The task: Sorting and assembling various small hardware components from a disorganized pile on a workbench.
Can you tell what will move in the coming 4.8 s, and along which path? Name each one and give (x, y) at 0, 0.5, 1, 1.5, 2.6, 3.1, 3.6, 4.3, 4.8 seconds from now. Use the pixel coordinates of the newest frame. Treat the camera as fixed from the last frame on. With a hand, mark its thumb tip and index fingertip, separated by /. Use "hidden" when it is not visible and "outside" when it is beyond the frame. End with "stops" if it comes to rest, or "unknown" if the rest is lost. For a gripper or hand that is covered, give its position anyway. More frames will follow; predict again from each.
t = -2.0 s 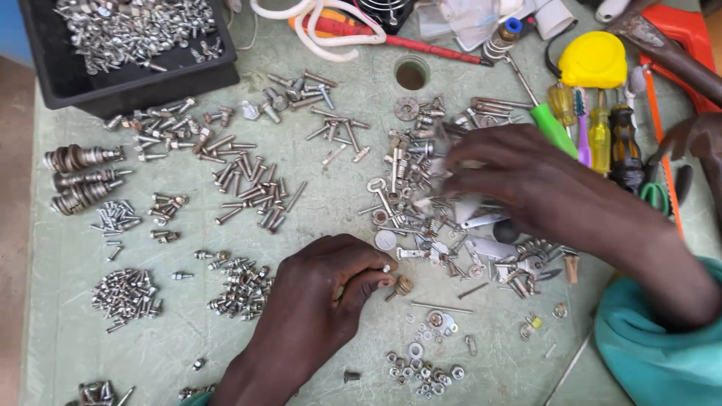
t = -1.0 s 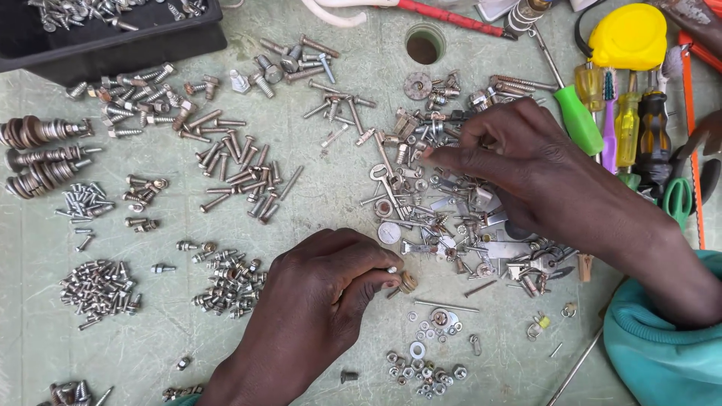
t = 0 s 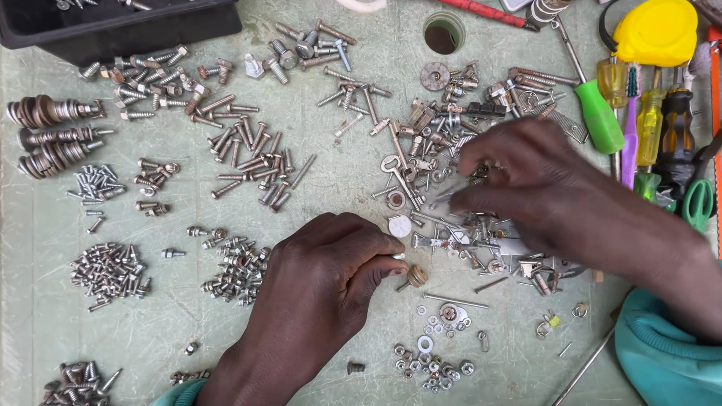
short bolt with rusty washers: (414, 276) (414, 276) (414, 276) (414, 276) (414, 276) (414, 276) (414, 276) (414, 276) (506, 207)
left hand: (402, 259)/(403, 257) (402, 264)/(399, 257) (406, 266)/(400, 259) (403, 267)/(396, 262) (391, 261)/(378, 266) (398, 263)/(386, 262) stops
right hand: (514, 214)/(450, 206) (525, 158)/(462, 144) (511, 138)/(461, 115) (496, 145)/(466, 132) (459, 399)/(440, 378) (480, 370)/(449, 340) (434, 371)/(423, 356) (469, 314)/(451, 289) (510, 219)/(500, 181)

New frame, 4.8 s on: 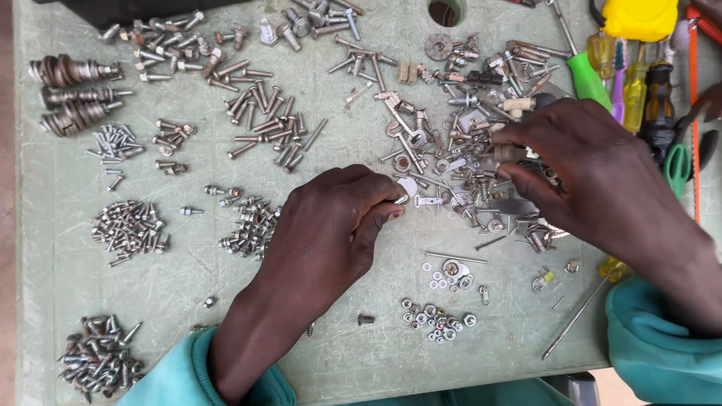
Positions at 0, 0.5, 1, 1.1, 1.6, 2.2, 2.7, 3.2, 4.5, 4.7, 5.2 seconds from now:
long bolt stacked with washers: (400, 200) (404, 197) (403, 197) (403, 196) (405, 195) (403, 197) (404, 198) (403, 200) (369, 334) (404, 336) (404, 341)
short bolt with rusty washers: (504, 155) (526, 154) (526, 154) (526, 154) (526, 154) (526, 154) (526, 154) (526, 154) hidden hidden hidden
left hand: (396, 205)/(396, 207) (402, 202)/(401, 207) (400, 203)/(400, 206) (400, 202)/(400, 205) (404, 201)/(401, 206) (400, 202)/(400, 205) (402, 203)/(403, 206) (402, 206)/(403, 206) (363, 336)/(388, 320) (378, 356)/(420, 332) (378, 354)/(403, 336)
right hand: (507, 171)/(498, 135) (537, 185)/(499, 185) (556, 153)/(502, 147) (531, 161)/(487, 146) (538, 166)/(492, 169) (527, 138)/(477, 119) (476, 158)/(466, 133) (510, 130)/(483, 122) (521, 160)/(495, 165) (462, 189)/(424, 178) (287, 222)/(275, 206)

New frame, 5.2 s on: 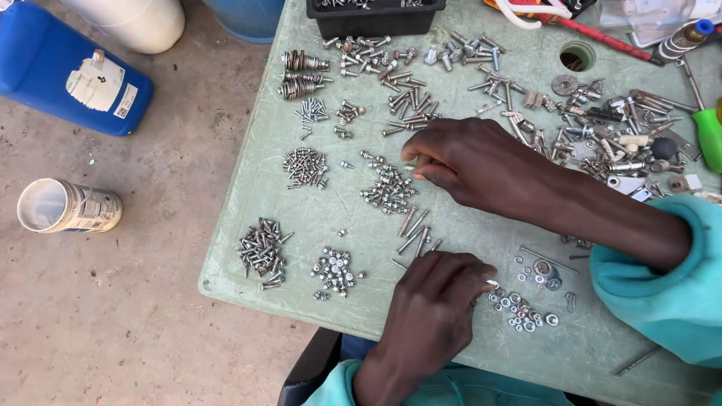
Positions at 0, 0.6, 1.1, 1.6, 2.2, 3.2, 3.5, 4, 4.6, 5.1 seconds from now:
long bolt stacked with washers: (492, 283) (503, 260) (511, 252) (511, 252) (510, 253) (507, 251) (504, 243) (507, 242) stops
silver key with oval head: (520, 135) (520, 135) (520, 135) (520, 135) (520, 135) (520, 135) (520, 135) (520, 135) (518, 157) (524, 178)
tiny short screw: hidden hidden hidden hidden (591, 158) (444, 184) stops
left hand: (464, 292)/(493, 275) (501, 255)/(507, 248) (506, 248)/(514, 239) (505, 245)/(512, 239) (503, 246)/(513, 241) (505, 248)/(509, 237) (488, 244)/(510, 229) (500, 242)/(513, 232) (501, 244)/(509, 233) (509, 239)/(517, 230)
right hand: (416, 174)/(410, 162) (636, 158)/(622, 145) (594, 154)/(563, 131) (583, 157)/(584, 150) (594, 169)/(597, 134) (521, 173)/(508, 166) (595, 192)/(582, 171) (618, 191)/(561, 161) (622, 187)/(538, 158) (670, 145)/(634, 135)

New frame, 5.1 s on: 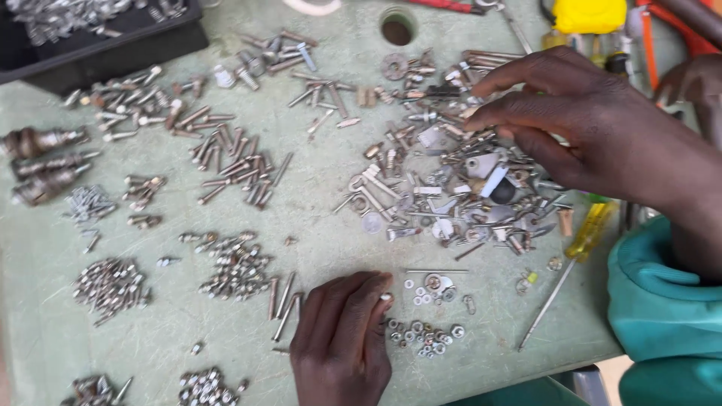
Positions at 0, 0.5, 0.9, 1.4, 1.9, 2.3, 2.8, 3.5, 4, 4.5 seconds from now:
long bolt stacked with washers: (385, 297) (388, 295) (396, 294) (398, 284) (377, 280) (377, 280) (377, 281) (375, 287) stops
metal nail clipper: (494, 180) (495, 181) (514, 193) (506, 200) (513, 194) (504, 208) (499, 205) (503, 198) (502, 293) hidden
left hand: (381, 295)/(389, 277) (386, 291)/(393, 278) (396, 292)/(401, 285) (397, 284)/(402, 272) (376, 284)/(387, 265) (375, 284)/(388, 265) (376, 285)/(388, 266) (371, 288)/(382, 273) (386, 291)/(387, 292) (378, 291)/(382, 283)
right hand: (509, 127)/(471, 123) (503, 198)/(504, 162) (530, 205)/(525, 188) (534, 203)/(521, 185) (521, 202)/(506, 168) (513, 195)/(460, 183) (508, 201)/(453, 183) (516, 206)/(483, 195) (502, 303)/(490, 303) (464, 366)/(451, 358)

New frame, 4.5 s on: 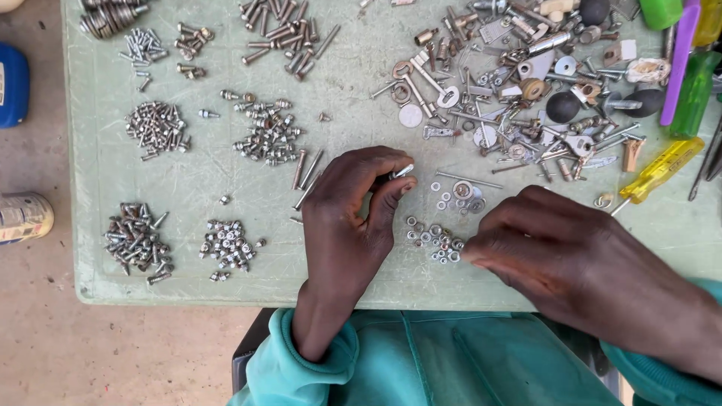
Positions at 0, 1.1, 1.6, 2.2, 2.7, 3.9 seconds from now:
long bolt stacked with washers: (400, 173) (415, 188) (433, 196) (437, 198) (418, 185) (423, 188)
small silver nut: hidden (468, 207) (455, 194) (455, 195) hidden hidden
left hand: (404, 173)/(409, 166) (414, 189)/(431, 182) (428, 199)/(434, 186) (426, 201)/(431, 189) (414, 189)/(423, 176) (418, 192)/(429, 178)
right hand: (478, 267)/(465, 255) (474, 206)/(468, 187) (462, 195)/(456, 181) (452, 199)/(455, 184) (476, 242)/(465, 219) (477, 226)/(479, 206)

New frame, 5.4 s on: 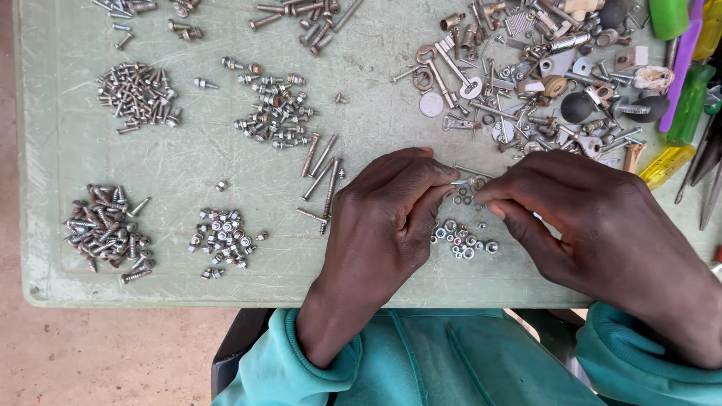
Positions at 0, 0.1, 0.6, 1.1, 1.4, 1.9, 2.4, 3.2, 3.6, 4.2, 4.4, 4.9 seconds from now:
long bolt stacked with washers: (457, 183) (457, 183) (459, 183) (459, 184) (463, 187) (458, 195) (452, 194) (455, 192) (453, 193) (454, 193) (449, 194) (447, 196)
small silver nut: hidden hidden hidden hidden (506, 185) (495, 194) (483, 196) (491, 193) (490, 197) (493, 195) hidden hidden
left hand: (439, 186)/(453, 174) (442, 186)/(452, 177) (442, 186)/(453, 177) (443, 187)/(457, 178) (453, 202)/(464, 171) (421, 207)/(451, 187) (402, 215)/(453, 186) (399, 219)/(445, 185) (399, 226)/(444, 180) (407, 208)/(445, 182) (405, 209)/(446, 184) (398, 218)/(446, 186)
right hand: (498, 206)/(482, 197) (496, 201)/(484, 180) (527, 200)/(488, 204) (471, 208)/(468, 174) (507, 188)/(516, 171) (493, 221)/(499, 170) (493, 196)/(502, 208) (479, 221)/(492, 171) (476, 212)/(480, 182) (465, 228)/(485, 178) (482, 204)/(482, 200) (476, 199)/(481, 204)

